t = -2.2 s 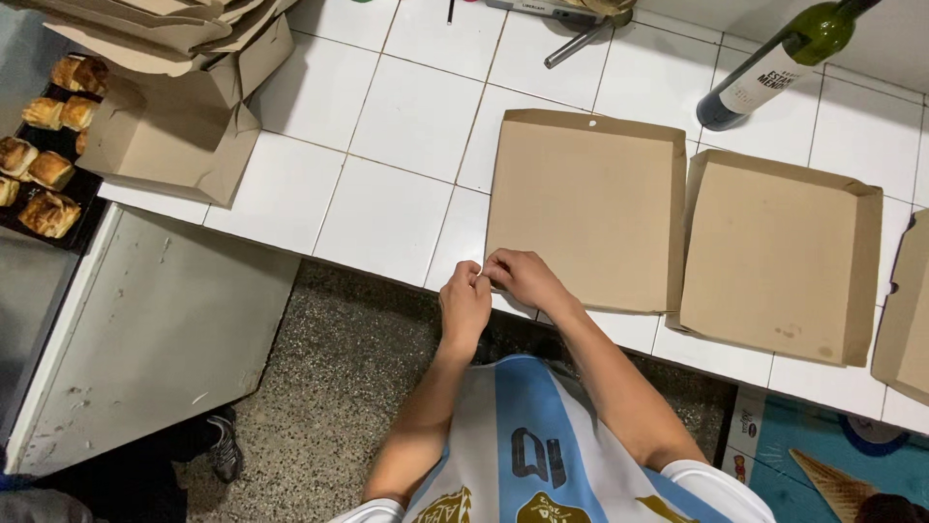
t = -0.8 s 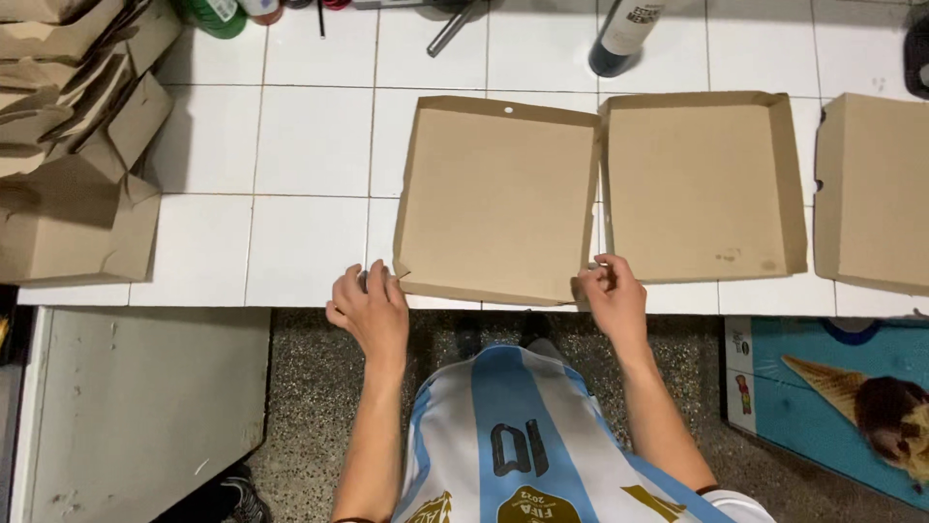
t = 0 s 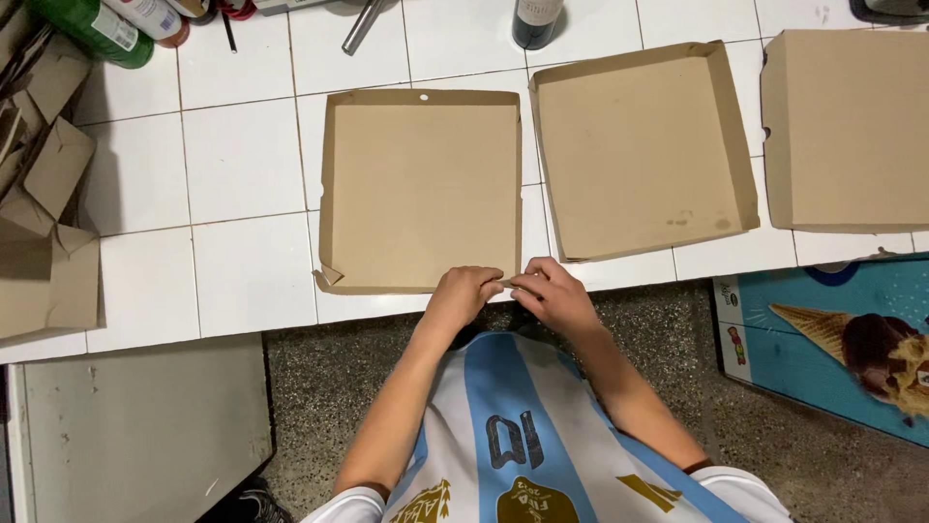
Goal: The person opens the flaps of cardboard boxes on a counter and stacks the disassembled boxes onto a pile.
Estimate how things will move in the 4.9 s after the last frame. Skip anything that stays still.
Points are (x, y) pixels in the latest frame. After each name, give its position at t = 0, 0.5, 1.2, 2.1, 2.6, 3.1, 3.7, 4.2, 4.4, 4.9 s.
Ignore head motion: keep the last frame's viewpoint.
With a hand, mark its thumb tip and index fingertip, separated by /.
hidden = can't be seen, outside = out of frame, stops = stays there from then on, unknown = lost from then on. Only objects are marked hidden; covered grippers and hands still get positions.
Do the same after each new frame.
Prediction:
brown cardboard pizza box half: (421, 192) (414, 193) (407, 196) (390, 187) (371, 189) (347, 199) (347, 201) (347, 206) (349, 205) (389, 190)
left hand: (501, 284)/(505, 275) (497, 274)/(496, 273) (491, 267)/(482, 275) (411, 297)/(420, 303) (325, 296)/(344, 295) (449, 269)/(451, 270) (439, 267)/(445, 253) (444, 268)/(450, 256) (441, 281)/(447, 269) (394, 307)/(406, 308)
right hand: (517, 291)/(515, 281) (504, 283)/(511, 279) (507, 285)/(515, 281) (476, 276)/(474, 251) (499, 231)/(480, 210) (466, 268)/(461, 262) (457, 276)/(457, 274) (464, 282)/(469, 274) (466, 278)/(466, 275) (490, 243)/(469, 220)

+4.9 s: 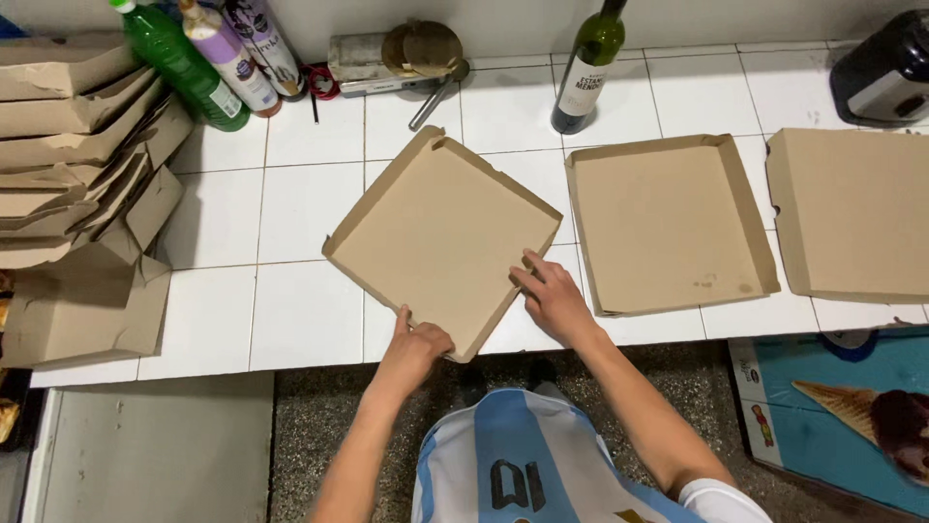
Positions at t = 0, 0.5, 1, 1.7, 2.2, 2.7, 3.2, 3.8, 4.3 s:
brown cardboard pizza box half: (443, 241) (440, 238) (432, 240) (437, 244) (438, 245) (441, 247) (435, 245) (447, 247) (335, 218)
left hand: (438, 349)/(449, 351) (476, 328)/(478, 305) (486, 314)/(490, 308) (507, 298)/(503, 315) (513, 322)/(517, 318) (488, 317)/(484, 308) (389, 288)/(348, 275) (360, 288)/(358, 280) (215, 342)/(151, 287)
right hand: (531, 294)/(513, 273) (497, 312)/(492, 307) (539, 307)/(536, 302) (541, 308)/(547, 306) (541, 315)/(539, 305) (535, 315)/(525, 276) (499, 296)/(523, 261) (539, 267)/(542, 263) (486, 208)/(477, 185)

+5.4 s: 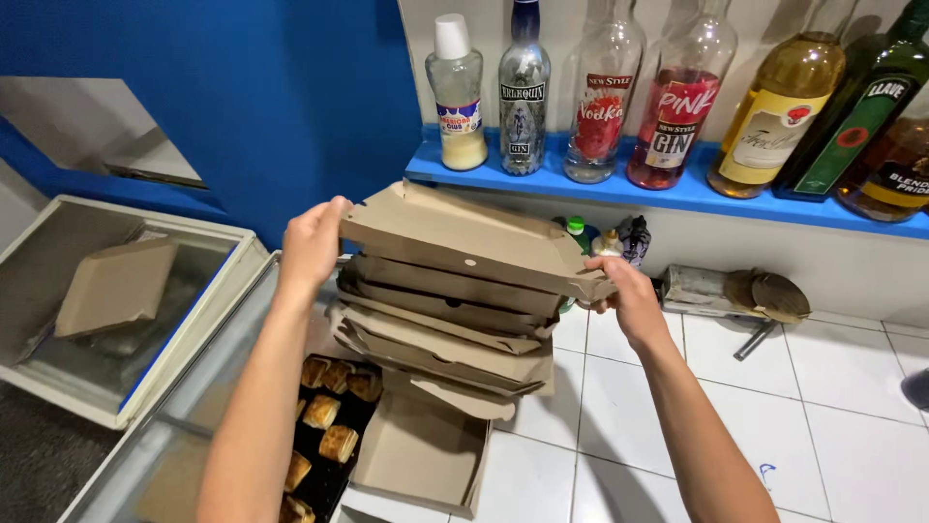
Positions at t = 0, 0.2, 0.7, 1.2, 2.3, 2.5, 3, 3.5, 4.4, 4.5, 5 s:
brown cardboard pizza box half: (467, 240) (468, 243) (475, 243) (477, 247) (451, 284) (454, 282) (443, 280) (445, 267) stops
left hand: (345, 198)/(351, 202) (346, 189)/(357, 204) (383, 193)/(372, 199) (403, 214)/(389, 213) (398, 315)/(384, 314) (379, 289)/(371, 268) (272, 354)/(301, 333) (491, 503)/(497, 499) outside outside outside
right hand: (610, 263)/(590, 264) (611, 255)/(580, 262) (558, 254)/(568, 252) (553, 261)/(561, 255) (520, 362)/(540, 351) (520, 359)/(538, 337) (523, 351)/(541, 304) (655, 479)/(662, 505) outside outside outside

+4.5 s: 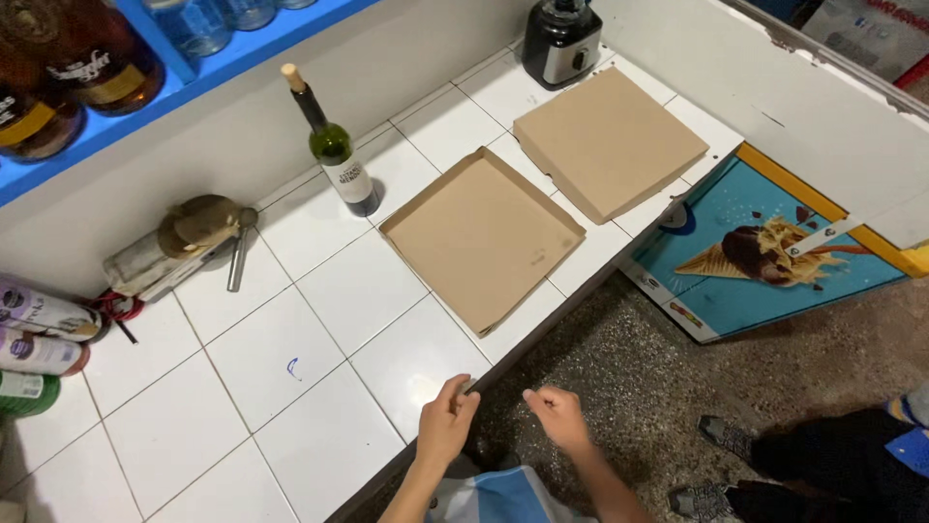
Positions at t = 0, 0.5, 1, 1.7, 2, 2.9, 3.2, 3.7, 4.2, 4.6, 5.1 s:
grease-stained cardboard pizza box half: (482, 240) (482, 240) (481, 249) (456, 278) (440, 295) (426, 295) (428, 294) (426, 292) (432, 294) (419, 304) (400, 312)
left hand: (475, 395)/(472, 380) (477, 329)/(454, 316) (467, 340)/(454, 327) (440, 389)/(439, 390) (400, 407)/(399, 416) (392, 421)/(389, 427) (384, 429)/(391, 425) (388, 425)/(395, 420) (381, 433)/(376, 443) (373, 444)/(363, 426) (372, 419)/(366, 400)
right hand: (527, 394)/(551, 414) (509, 325)/(501, 316) (498, 332)/(493, 333) (462, 374)/(459, 376) (429, 398)/(417, 403) (410, 418)/(405, 420) (409, 411)/(402, 410) (402, 410)/(402, 407) (402, 408)/(400, 402) (390, 426)/(383, 422) (513, 345)/(494, 333)

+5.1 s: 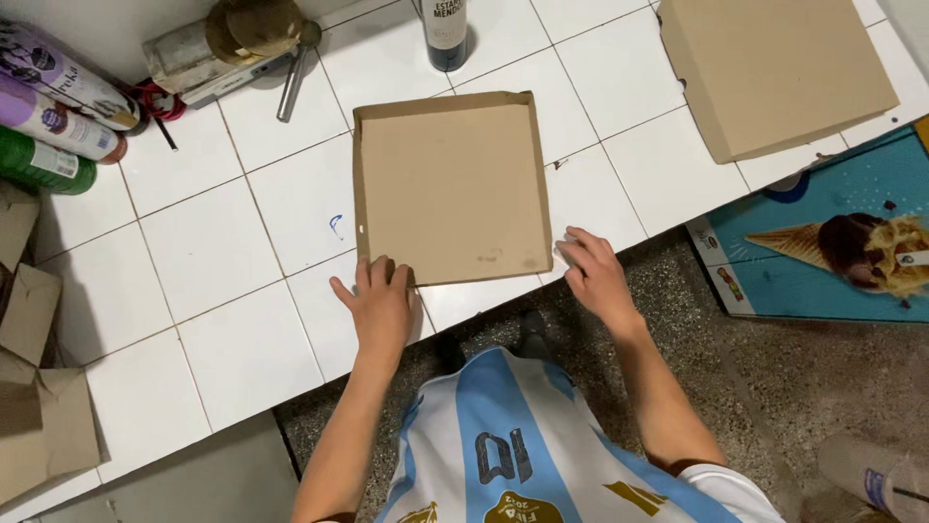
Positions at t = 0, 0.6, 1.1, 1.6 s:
left hand: (406, 292)/(405, 271) (538, 253)/(542, 255) (549, 252)/(544, 263) (554, 256)/(550, 262)
right hand: (573, 262)/(558, 244) (556, 263)/(555, 262) (557, 261)/(561, 266) (564, 259)/(562, 265)

